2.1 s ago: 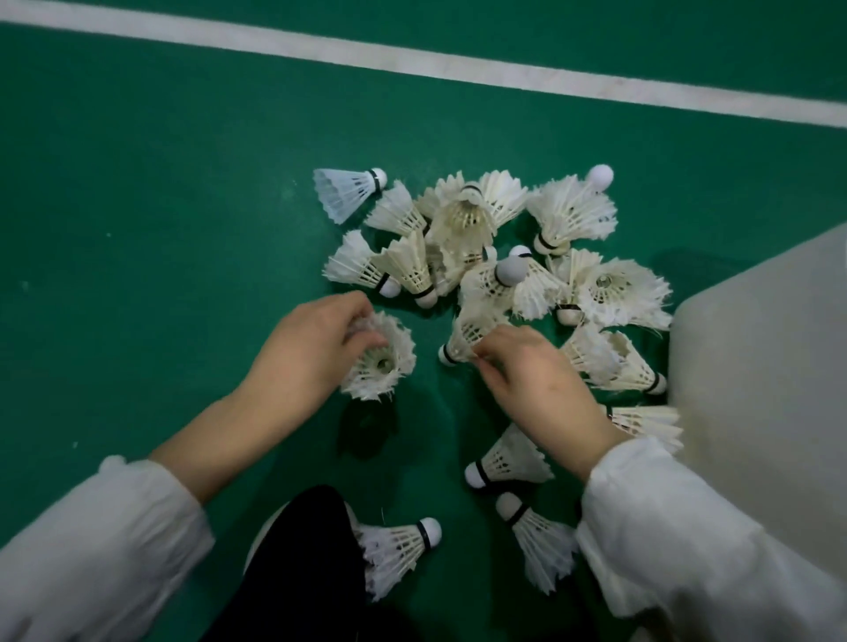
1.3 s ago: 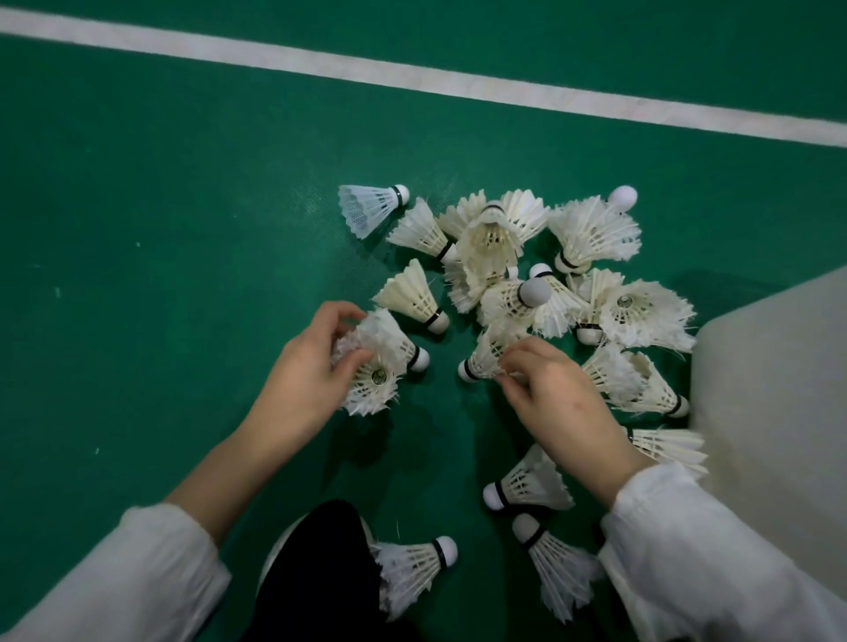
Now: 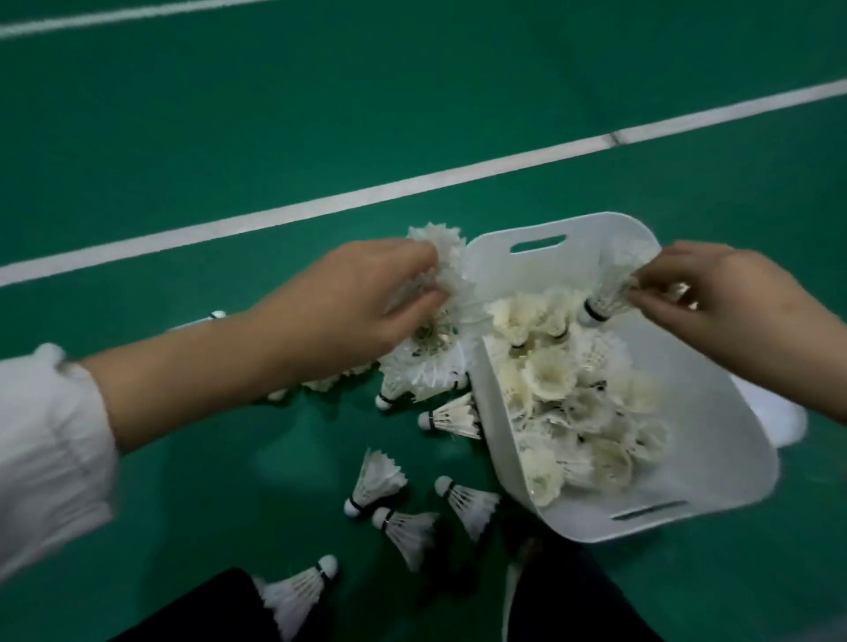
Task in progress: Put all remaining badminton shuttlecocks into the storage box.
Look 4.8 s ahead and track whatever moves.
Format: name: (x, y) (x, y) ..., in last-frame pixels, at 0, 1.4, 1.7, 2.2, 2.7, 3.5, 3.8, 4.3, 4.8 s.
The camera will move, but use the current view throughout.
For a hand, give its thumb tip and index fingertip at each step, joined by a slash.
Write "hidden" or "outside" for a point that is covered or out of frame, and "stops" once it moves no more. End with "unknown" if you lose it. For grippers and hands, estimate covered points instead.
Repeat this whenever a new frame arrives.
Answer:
white feather shuttlecock: (438, 261) (561, 314) (577, 341) (588, 378) (625, 449) hidden hidden hidden hidden
white feather shuttlecock: (611, 285) (604, 406) (554, 432) (559, 438) stops
white feather shuttlecock: (296, 593) (296, 593) (296, 593) (296, 593) (296, 593) (296, 593) (296, 593) (311, 597) (292, 482)
white feather shuttlecock: (375, 482) (375, 482) (375, 482) (375, 482) (375, 482) (375, 482) (375, 482) (325, 438) (324, 430)
left hand: (454, 300)/(427, 306) (568, 341)/(562, 328) (569, 368)/(568, 361) (577, 395)/(574, 396) (611, 411)/(589, 412) (391, 374)/(391, 373) (292, 492)/(292, 487) (291, 615)/(280, 586) (266, 496)/(289, 460)
right hand: (625, 295)/(625, 298) (631, 431)/(619, 427) (576, 442)/(574, 445) (630, 430)/(611, 376) (648, 462)/(639, 461) (486, 449)/(483, 449) (363, 510)/(365, 475) (314, 450)/(316, 444) (316, 441)/(318, 437)

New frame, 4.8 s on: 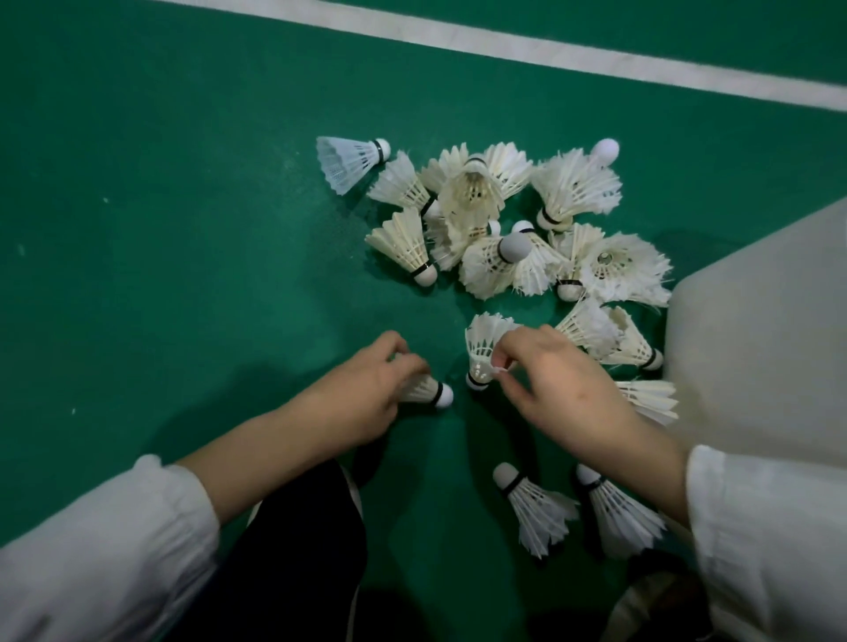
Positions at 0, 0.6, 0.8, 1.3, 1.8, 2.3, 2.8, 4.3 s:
white feather shuttlecock: (422, 389) (375, 320) (361, 312) (612, 366) outside outside outside hidden
white feather shuttlecock: (486, 348) (510, 315) (554, 270) outside outside outside outside hidden
cream feather shuttlecock: (404, 245) (404, 245) (401, 235) outside outside outside outside hidden
left hand: (398, 395)/(431, 364) (399, 231)/(385, 201) (392, 233)/(385, 231) outside outside outside outside (578, 227)/(579, 213)
right hand: (495, 363)/(494, 358) (521, 321)/(516, 320) (569, 291)/(568, 298) outside outside outside outside outside

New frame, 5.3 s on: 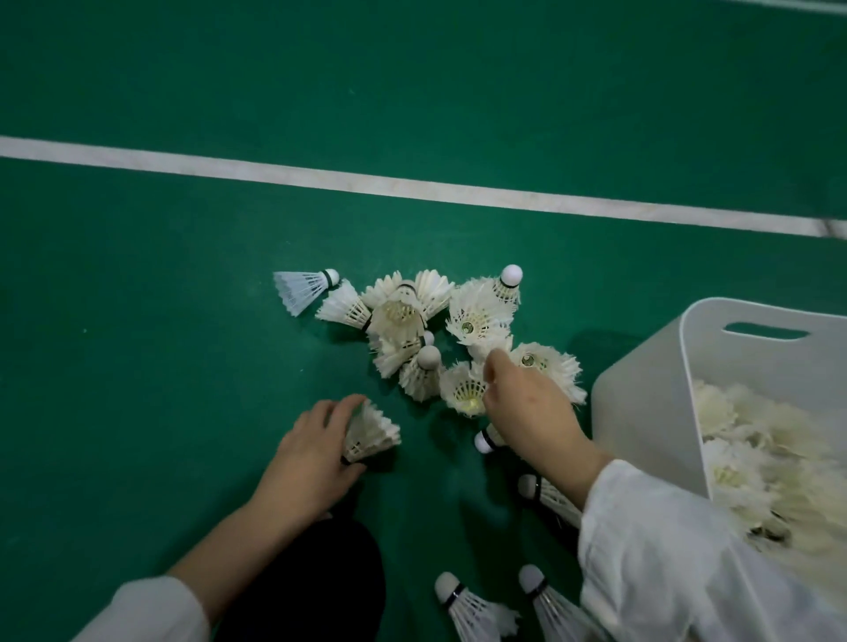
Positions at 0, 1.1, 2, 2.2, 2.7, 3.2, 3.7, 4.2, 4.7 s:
white feather shuttlecock: (368, 432) (368, 372) (738, 406) (731, 437) (809, 397) (778, 366) (789, 359) (761, 385) hidden
white feather shuttlecock: (466, 388) (491, 340) outside hidden hidden hidden hidden hidden hidden
cream feather shuttlecock: (398, 318) (412, 297) outside outside outside (752, 393) hidden hidden hidden
left hand: (365, 460)/(362, 396) (386, 286)/(375, 303) outside/(832, 365) outside/(829, 389) outside (835, 371)/(818, 367) (845, 364)/(841, 347) (633, 350)/(613, 359) (419, 357)/(419, 357)
right hand: (502, 378)/(491, 364) (506, 339)/(502, 343) outside outside/(825, 443) outside (766, 424)/(762, 394) (825, 380)/(812, 377) (798, 400)/(784, 376) (550, 394)/(551, 387)

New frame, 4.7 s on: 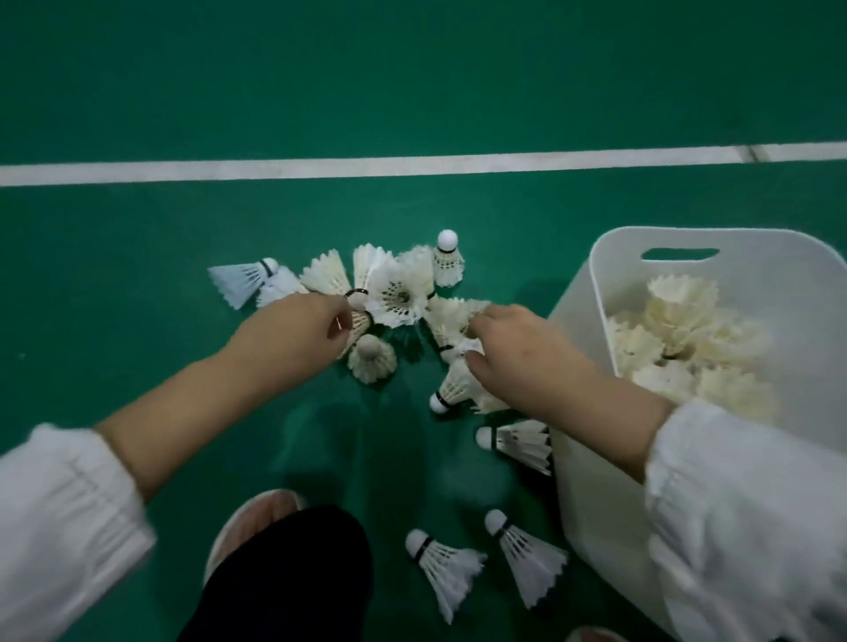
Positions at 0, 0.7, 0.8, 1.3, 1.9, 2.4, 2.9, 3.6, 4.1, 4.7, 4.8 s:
cream feather shuttlecock: (372, 359) (378, 356) (361, 379) (321, 384) (328, 395) (462, 315) (538, 360) (614, 297) (610, 260) (673, 299) (636, 326)
white feather shuttlecock: (454, 322) (423, 306) (393, 330) (386, 368) (379, 319) (735, 211) hidden hidden hidden hidden hidden
white feather shuttlecock: (342, 325) (342, 325) (342, 325) (342, 325) (328, 320) (621, 210) (670, 263) (735, 257) (658, 320) hidden hidden
left hand: (345, 326)/(348, 326) (356, 360)/(341, 349) (345, 391)/(335, 358) (325, 381)/(299, 380) (314, 330)/(319, 342) (616, 194)/(590, 202) (674, 259)/(657, 261) (711, 260)/(653, 243) (630, 291)/(628, 284) (531, 304)/(536, 281) (494, 346)/(496, 329)
right hand: (472, 341)/(476, 336) (433, 310)/(444, 323) (406, 339)/(414, 350) (413, 376)/(402, 377) (384, 309)/(392, 315) (768, 202)/(736, 208) (658, 352)/(641, 359) (761, 278)/(744, 276) (674, 325)/(673, 283) (715, 304)/(711, 307) (671, 335)/(669, 337)

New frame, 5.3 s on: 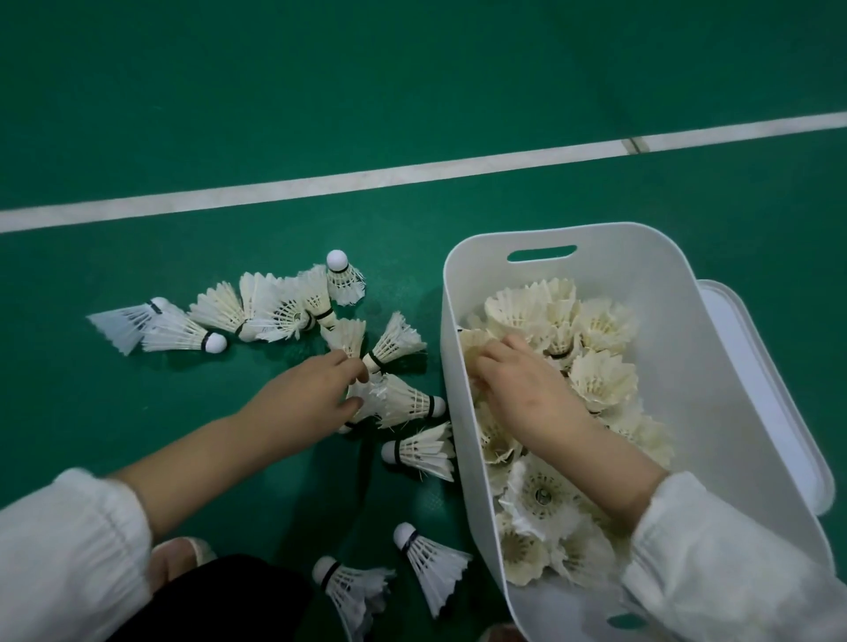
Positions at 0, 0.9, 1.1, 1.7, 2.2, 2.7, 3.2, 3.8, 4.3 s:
frayed white feather shuttlecock: (364, 401) (348, 414) (316, 367) (261, 362) (236, 353) (313, 290) (661, 330) (610, 396) (635, 372)
white feather shuttlecock: (281, 308) (281, 308) (281, 300) (145, 445) (148, 418) (109, 439) (396, 371) (486, 412) (519, 382)
white feather shuttlecock: (181, 332) (181, 332) (181, 332) (181, 332) (181, 343) (232, 300) (576, 281) (620, 328) (652, 285)
left hand: (365, 392)/(369, 374) (266, 343)/(262, 328) (288, 336)/(287, 312) (124, 364)/(134, 363) (146, 349)/(153, 355) (172, 321)/(184, 323) (559, 287)/(544, 285) (618, 339)/(598, 338) (660, 300)/(641, 278)
right hand: (480, 370)/(459, 366) (348, 400)/(349, 391) (308, 373)/(324, 369) (238, 379)/(256, 366) (225, 360)/(231, 359) (309, 312)/(318, 319) (674, 334)/(671, 338) (602, 375)/(597, 360) (664, 308)/(664, 311)

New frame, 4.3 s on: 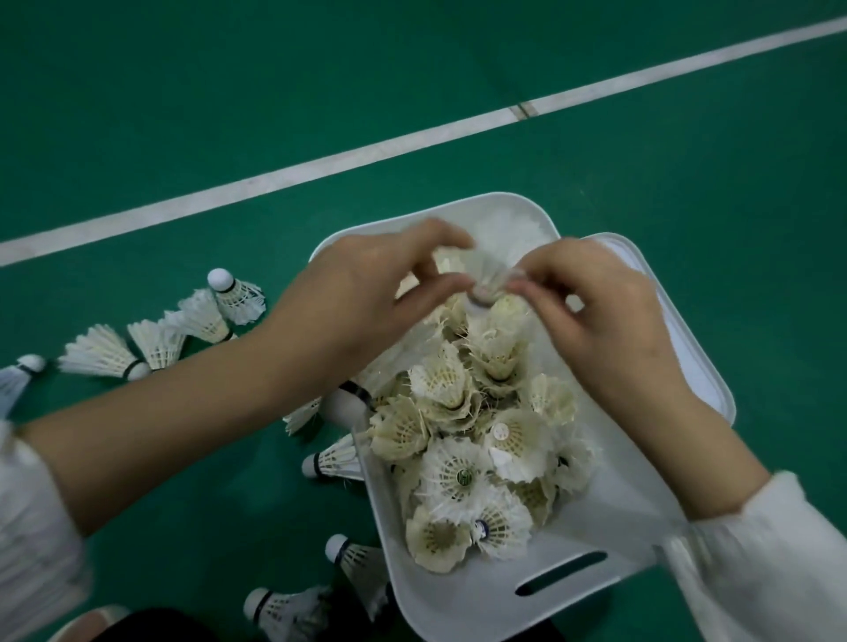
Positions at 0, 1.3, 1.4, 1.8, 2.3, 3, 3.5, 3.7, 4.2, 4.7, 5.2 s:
white feather shuttlecock: (373, 380) (430, 322) (428, 353) (412, 375) hidden hidden hidden hidden hidden (390, 376) hidden
white feather shuttlecock: (500, 254) (501, 279) stops
cream feather shuttlecock: (103, 353) (103, 353) (103, 353) (103, 353) (103, 353) (106, 379) outside (47, 437) outside (89, 530) (346, 511)
white feather shuttlecock: (159, 343) (159, 343) (159, 343) (159, 343) (159, 343) (161, 408) (105, 393) (78, 387) (97, 377) (445, 302) (561, 386)
pale blue plastic shuttlecock: (16, 381) (16, 381) (16, 381) (16, 381) (16, 381) (16, 381) (16, 381) (16, 381) (25, 377) (247, 324) (487, 385)
left hand: (482, 273)/(475, 251) (347, 285)/(355, 267) (307, 313)/(308, 311) (236, 389)/(237, 393) (29, 418)/(41, 419) (75, 369)/(76, 369) outside outside outside (151, 394)/(207, 365) (474, 415)/(471, 412)
right hand: (509, 276)/(514, 278) (445, 348)/(447, 346) (430, 372)/(433, 366) (375, 359)/(382, 331) (112, 404)/(118, 388) (126, 384)/(132, 374) (90, 392)/(98, 394) (66, 390)/(71, 391) (103, 391)/(106, 389) (467, 339)/(460, 339) (590, 410)/(577, 412)

